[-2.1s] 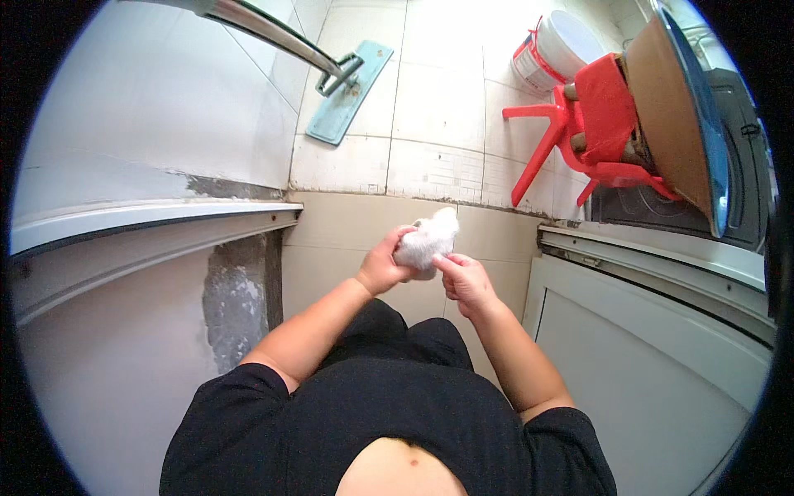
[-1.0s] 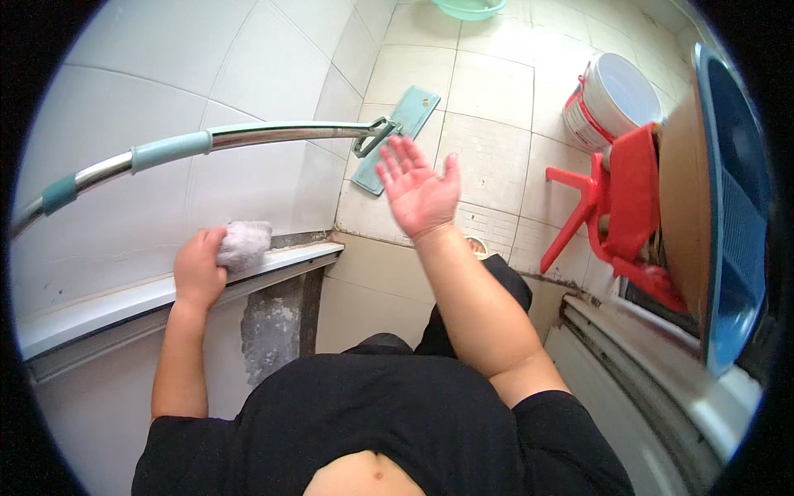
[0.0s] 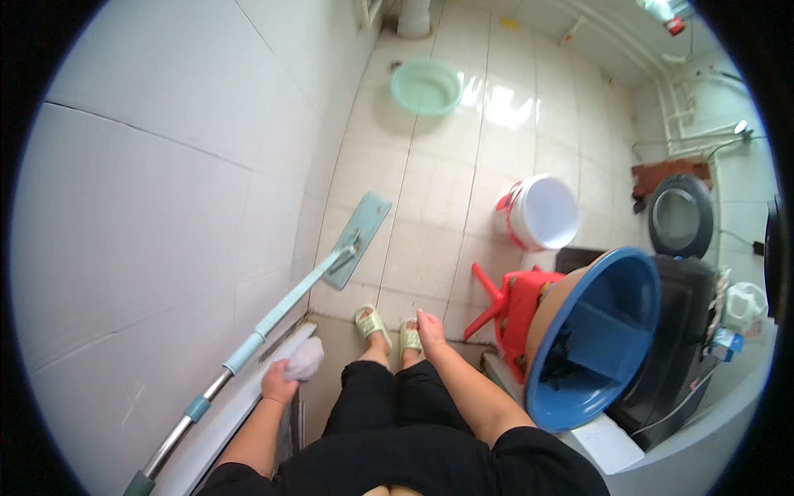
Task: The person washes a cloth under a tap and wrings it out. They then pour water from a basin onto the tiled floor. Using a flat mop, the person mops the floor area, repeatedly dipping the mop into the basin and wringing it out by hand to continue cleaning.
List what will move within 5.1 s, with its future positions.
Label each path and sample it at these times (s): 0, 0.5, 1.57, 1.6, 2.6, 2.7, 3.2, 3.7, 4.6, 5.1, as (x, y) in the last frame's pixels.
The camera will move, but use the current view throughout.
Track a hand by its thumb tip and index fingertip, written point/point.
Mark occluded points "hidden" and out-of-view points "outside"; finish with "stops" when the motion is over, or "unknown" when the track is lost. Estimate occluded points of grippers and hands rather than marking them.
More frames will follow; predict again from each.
light grey cloth: (304, 360) (403, 166) outside outside (381, 27) (374, 33) (383, 21) (396, 23) (426, 33) (399, 12)
left hand: (295, 379)/(288, 363) (375, 192)/(367, 164) outside outside (360, 21)/(360, 29) (354, 27)/(355, 35) (366, 13)/(367, 22) (386, 11)/(383, 22) outside/(405, 6) (390, 8)/(386, 13)
right hand: (419, 311)/(416, 323) (509, 208)/(507, 225) (530, 70)/(531, 76) (525, 67)/(526, 73) (412, 19)/(403, 22) (408, 20)/(398, 26) (399, 1)/(392, 8) (374, 22)/(379, 30) (429, 29)/(433, 32) (405, 4)/(407, 10)

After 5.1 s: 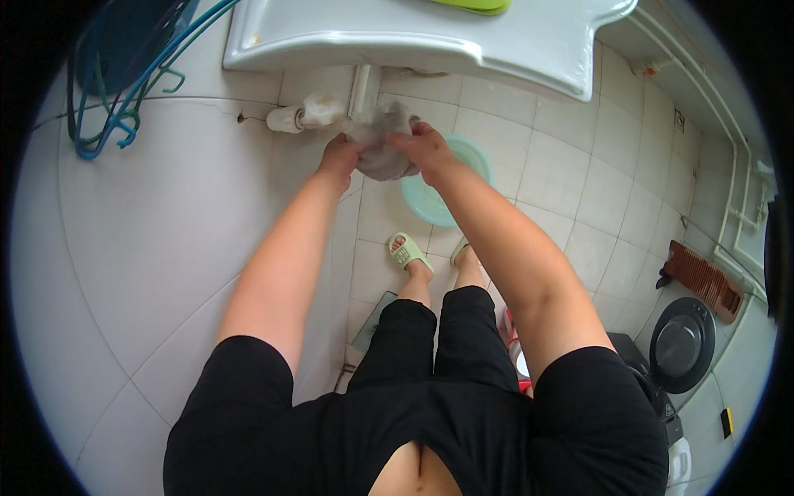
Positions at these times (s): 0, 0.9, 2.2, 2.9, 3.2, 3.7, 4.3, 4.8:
light grey cloth: (386, 143) (381, 166) (379, 149) (396, 164) (371, 155) (380, 174) (365, 164) (376, 178)
left hand: (369, 135)/(366, 135) (390, 221)/(387, 219) (349, 130)/(371, 136) (367, 111)/(382, 115) (362, 135)/(369, 134) (400, 216)/(397, 198) (334, 162)/(325, 145) (375, 185)/(369, 148)
right hand: (393, 139)/(400, 130) (391, 117)/(383, 115) (394, 133)/(394, 138) (403, 139)/(407, 141) (376, 150)/(384, 143) (402, 140)/(372, 162) (385, 137)/(365, 143) (423, 152)/(383, 183)

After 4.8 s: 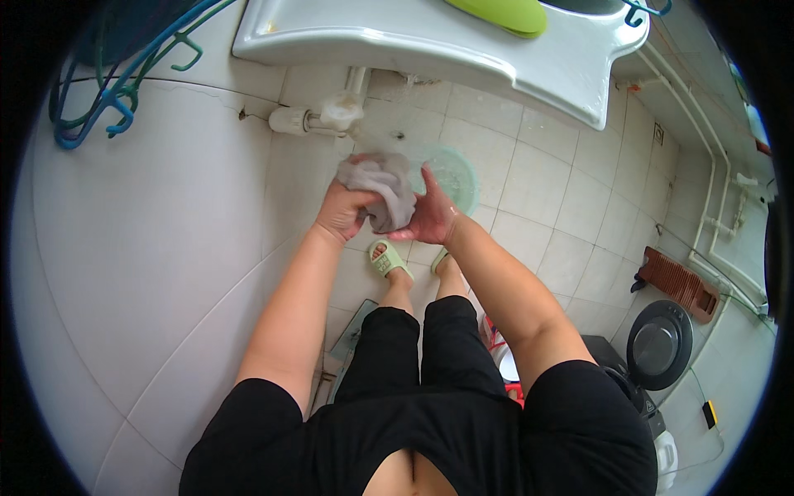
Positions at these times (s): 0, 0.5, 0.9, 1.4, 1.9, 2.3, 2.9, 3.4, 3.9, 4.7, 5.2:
light grey cloth: (380, 188) (379, 194) (377, 212) (374, 247) (401, 234) (451, 233) (481, 253) (482, 253) (469, 255) (451, 266) (579, 235)
left hand: (380, 196)/(372, 157) (354, 159)/(371, 161) (345, 216)/(386, 203) (406, 228)/(402, 237) (379, 193)/(407, 201) (365, 205)/(410, 178) (364, 147)/(371, 145) (348, 121)/(355, 120) (484, 277)/(463, 235) (473, 461)/(495, 438) (513, 370)/(505, 303)
right hand: (425, 163)/(382, 193) (391, 177)/(398, 169) (402, 192)/(417, 174) (363, 307)/(358, 303) (407, 287)/(401, 283) (489, 236)/(490, 224) (512, 249)/(512, 242) (518, 244)/(514, 243) (516, 249)/(506, 241) (489, 333)/(508, 276) (643, 307)/(634, 285)

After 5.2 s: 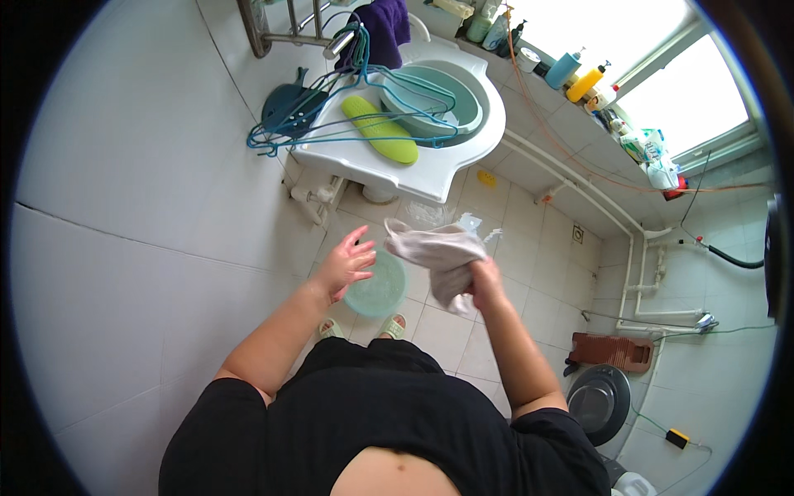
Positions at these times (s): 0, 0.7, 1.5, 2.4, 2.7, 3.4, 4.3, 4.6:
light grey cloth: (442, 257) (467, 151) (467, 151) (467, 151) (467, 151) (467, 151) hidden hidden
mint green plastic basin: (373, 283) (373, 283) (373, 283) (370, 297) (393, 312) (443, 387) outside outside
left hand: (369, 252)/(369, 232) (300, 238)/(326, 233) (322, 289)/(321, 292) (336, 302)/(333, 296) (348, 313)/(348, 302) (413, 349)/(421, 342) outside outside
right hand: (465, 260)/(460, 254) (455, 221)/(455, 215) (388, 338)/(385, 341) (389, 322)/(389, 319) (404, 351)/(407, 344) (411, 434)/(425, 429) outside outside

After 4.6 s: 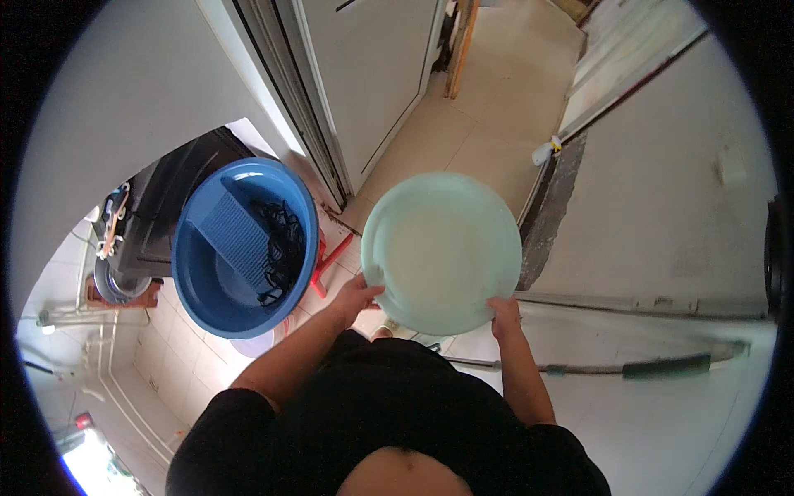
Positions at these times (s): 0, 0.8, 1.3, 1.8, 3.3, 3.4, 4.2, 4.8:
mint green plastic basin: (442, 253) (458, 105) (436, 92) (419, 126) (414, 245) (415, 246) (418, 222) (460, 270)
left hand: (382, 288)/(384, 278) (421, 148)/(418, 148) (440, 142)/(431, 146) (441, 170)/(432, 173) (439, 254)/(439, 259) (440, 255)/(439, 260) (489, 220)/(485, 226) (501, 222)/(497, 227)
right hand: (489, 300)/(490, 285) (512, 143)/(508, 135) (485, 95)/(475, 94) (458, 106)/(444, 107) (410, 200)/(402, 203) (410, 200)/(401, 204) (409, 187)/(399, 188) (443, 231)/(439, 235)

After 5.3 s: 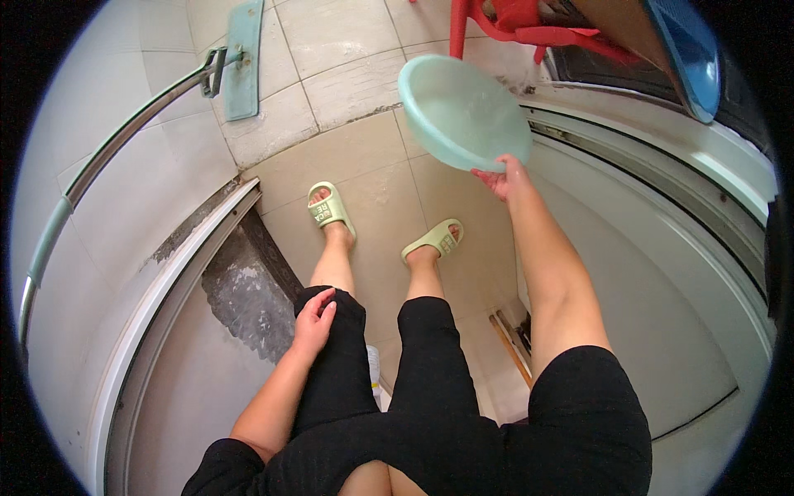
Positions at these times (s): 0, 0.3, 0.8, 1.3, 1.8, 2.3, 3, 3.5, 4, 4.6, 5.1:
mint green plastic basin: (465, 114) (481, 136) (447, 226) (474, 124) (430, 177) (402, 134) outside hidden hidden hidden hidden
flat mop with teal head and metal handle: (241, 60) (241, 60) (241, 60) (241, 60) (241, 60) (241, 60) (241, 60) (226, 59) (209, 65) outside hidden
left hand: (333, 305)/(332, 291) (342, 302)/(340, 287) (343, 302)/(342, 288) (322, 298)/(321, 285) (295, 309)/(294, 293) (203, 286)/(205, 263) (126, 161)/(147, 158) unknown
right hand: (496, 160)/(486, 161) (502, 200)/(498, 192) (481, 268)/(473, 263) (506, 164)/(500, 178) (467, 200)/(469, 199) (486, 187)/(491, 180) outside/(474, 3) unknown

